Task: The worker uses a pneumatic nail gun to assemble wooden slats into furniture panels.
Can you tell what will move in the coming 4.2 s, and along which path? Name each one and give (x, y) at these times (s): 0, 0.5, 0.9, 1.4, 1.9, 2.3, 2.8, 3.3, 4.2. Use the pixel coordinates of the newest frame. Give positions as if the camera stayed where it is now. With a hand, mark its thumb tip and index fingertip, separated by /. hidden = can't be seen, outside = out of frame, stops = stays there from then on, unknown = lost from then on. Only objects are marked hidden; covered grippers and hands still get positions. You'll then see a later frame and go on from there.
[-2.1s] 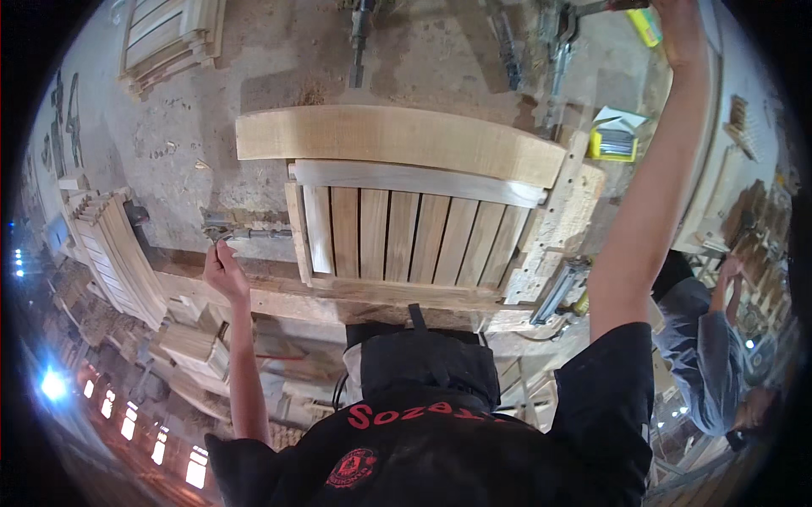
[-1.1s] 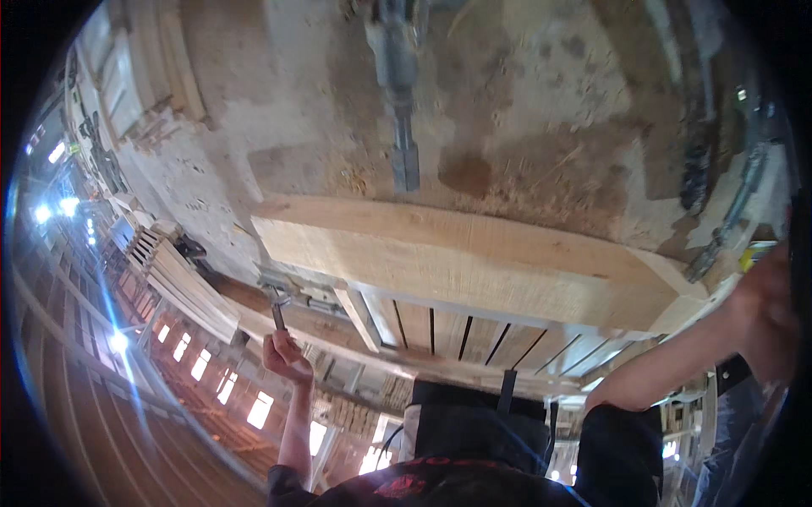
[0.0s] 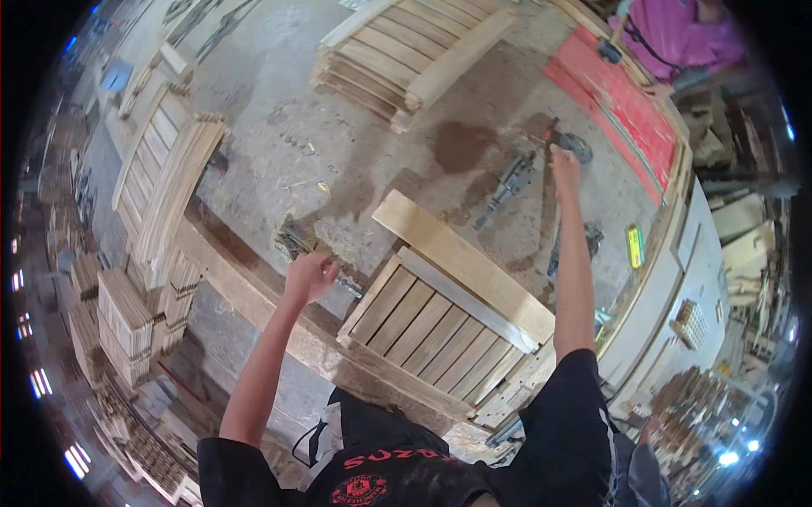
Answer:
pneumatic nail gun: (526, 424) (526, 424) (526, 424) (526, 424) (526, 424) (526, 424) (526, 424) (529, 412) (527, 390)
left hand: (335, 265)/(327, 269) (338, 258)/(335, 257) (338, 251)/(336, 251) (337, 255)/(329, 260) (322, 258)/(319, 263) (317, 274)/(314, 282) (325, 252)/(314, 255) (331, 235)/(319, 235) (330, 235)/(323, 233)
right hand: (555, 146)/(553, 156) (581, 125)/(554, 128) (542, 130)/(542, 146) (542, 142)/(539, 156) (541, 155)/(540, 155) (513, 182)/(508, 190) (567, 362)/(574, 362) (534, 414)/(554, 413) (532, 371)/(527, 377)

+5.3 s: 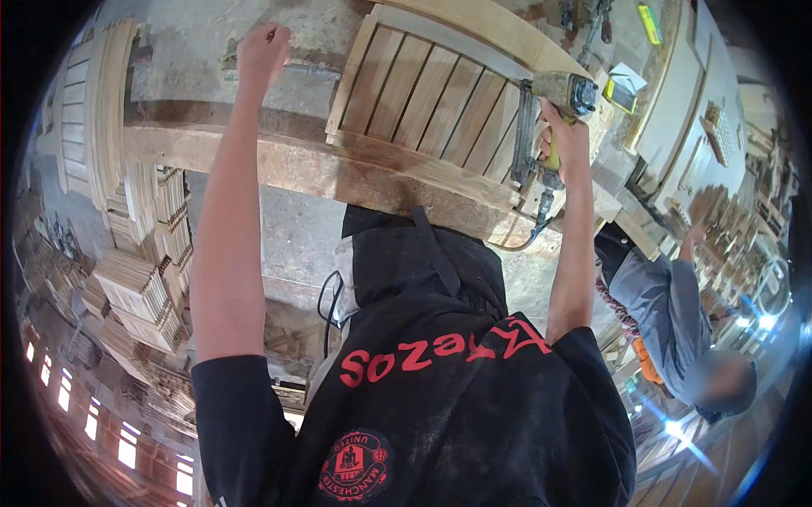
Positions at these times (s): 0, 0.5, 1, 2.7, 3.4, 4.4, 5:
pneumatic nail gun: (552, 120) (501, 76) (477, 63) (370, 170) (416, 189) (470, 213) (488, 212)
red-handled toggle clamp: (254, 61) (250, 60) (247, 65) hidden (237, 77) (240, 68) (238, 75)
right hand: (543, 103)/(544, 120) (492, 62)/(495, 79) (456, 53)/(470, 66) (392, 191)/(393, 158) (433, 213)/(438, 180) (479, 235)/(487, 201) (496, 234)/(505, 206)

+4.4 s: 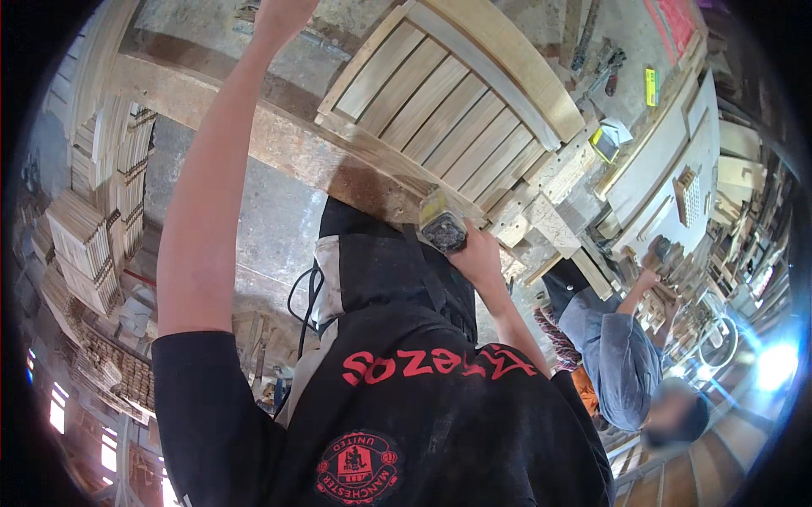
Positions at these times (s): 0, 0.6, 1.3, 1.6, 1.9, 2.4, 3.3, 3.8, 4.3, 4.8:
pneumatic nail gun: (441, 224) (459, 227) (468, 228) (469, 225) (468, 226) (489, 244) (495, 245) (549, 237) (546, 226) (546, 226)
red-handled toggle clamp: (256, 19) (254, 25) hidden hidden hidden (259, 25) (266, 22) (274, 9) (262, 22) (251, 15)
left hand: outside/(307, 4) outside/(305, 6) outside/(304, 1) outside outside outside/(304, 4) outside outside outside outside
right hand: (445, 248)/(459, 215) (461, 250)/(474, 224) (469, 249)/(476, 229) (468, 247)/(477, 226) (468, 249)/(479, 226) (482, 261)/(490, 252) (491, 262)/(498, 254) (561, 236)/(552, 235) (529, 212)/(525, 210) (604, 98)/(608, 98)

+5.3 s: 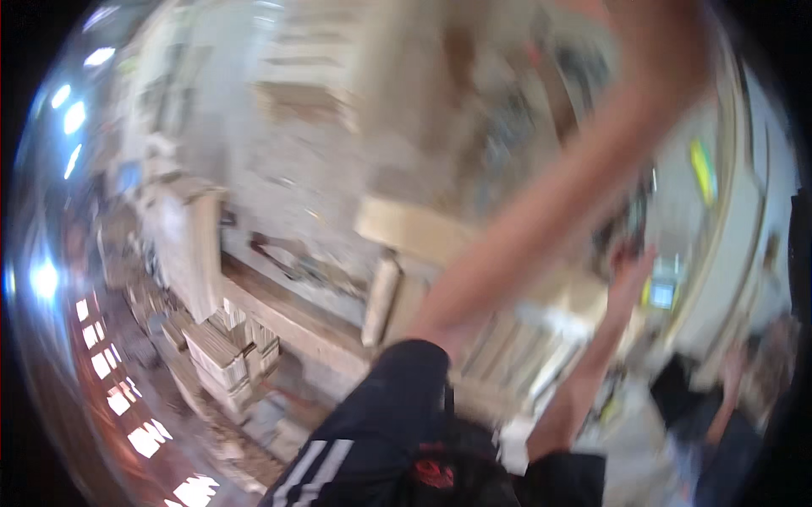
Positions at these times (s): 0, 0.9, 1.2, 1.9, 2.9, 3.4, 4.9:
slatted wooden panel: (488, 342) (488, 342) (488, 342) (488, 342) (481, 343) (538, 480) (289, 362)
red-handled toggle clamp: (634, 209) (634, 209) (653, 183) (644, 188) stops
short wooden clamping block: (381, 298) (381, 298) (384, 281) (381, 275) (381, 298) stops
left hand: (622, 68)/(620, 47) (389, 303)/(382, 290) (400, 306)/(377, 289) (384, 301)/(361, 293) (396, 307)/(389, 304) (495, 480)/(519, 467) (239, 357)/(257, 354)

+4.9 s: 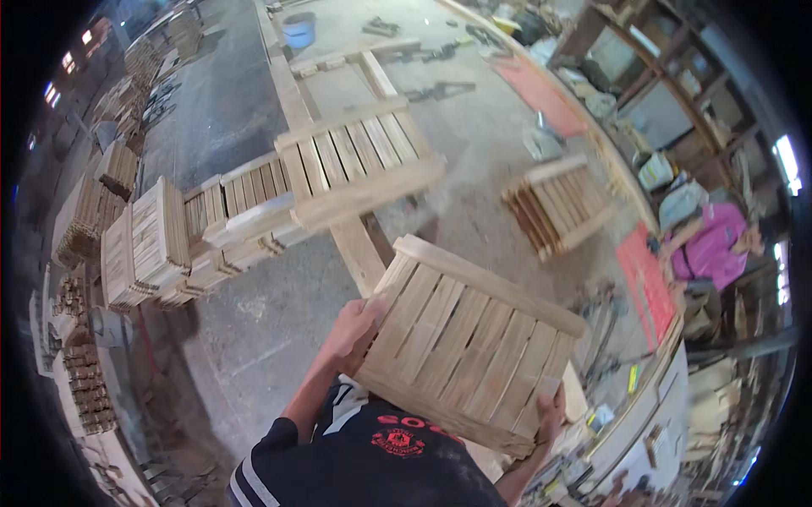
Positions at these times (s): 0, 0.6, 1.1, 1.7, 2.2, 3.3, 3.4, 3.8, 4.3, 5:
slatted wooden panel: (467, 345) (358, 173) (350, 121) (361, 165) (353, 159) (354, 146) stops
slatted wooden panel: (568, 200) (568, 200) (568, 200) (568, 200) (568, 200) (568, 200) (568, 200) (568, 200) (568, 200) (552, 215)
left hand: (382, 304)/(384, 315) (292, 190)/(293, 203) (287, 154)/(288, 164) (301, 219)/(286, 212) (311, 237)/(298, 224) (434, 171)/(443, 153) (431, 175)/(442, 160) (433, 175)/(442, 163) (432, 172)/(440, 161) (448, 173)/(450, 159)
right hand: (543, 398)/(551, 376) (440, 146)/(449, 149) (428, 89)/(433, 90) (434, 156)/(439, 140) (445, 179)/(441, 150) (452, 359)/(458, 357) (458, 364)/(464, 364) (537, 276)/(539, 284) (566, 239)/(576, 257) (563, 278)/(559, 277)

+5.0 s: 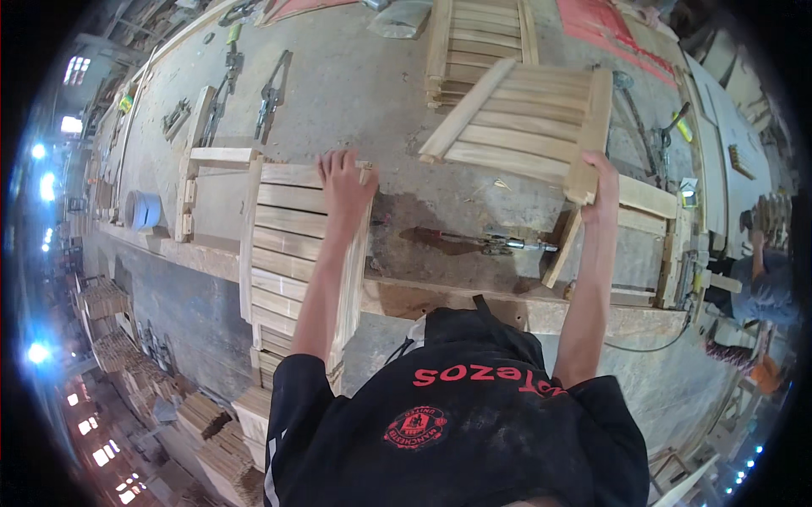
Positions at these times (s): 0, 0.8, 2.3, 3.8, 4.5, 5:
slatted wooden panel: (527, 123) (618, 237) (618, 258) (620, 254) stops
red-handled toggle clamp: (495, 243) (495, 243) (495, 243) (441, 255) (507, 243) (512, 239)
left hand: (375, 172)/(361, 158) (627, 240)/(613, 217) (581, 258)/(566, 256) (377, 234)/(391, 226) (528, 265)/(521, 274) (537, 241)/(527, 250)
right hand: (586, 155)/(579, 151) (640, 293)/(631, 294) (624, 299)/(627, 291) stops

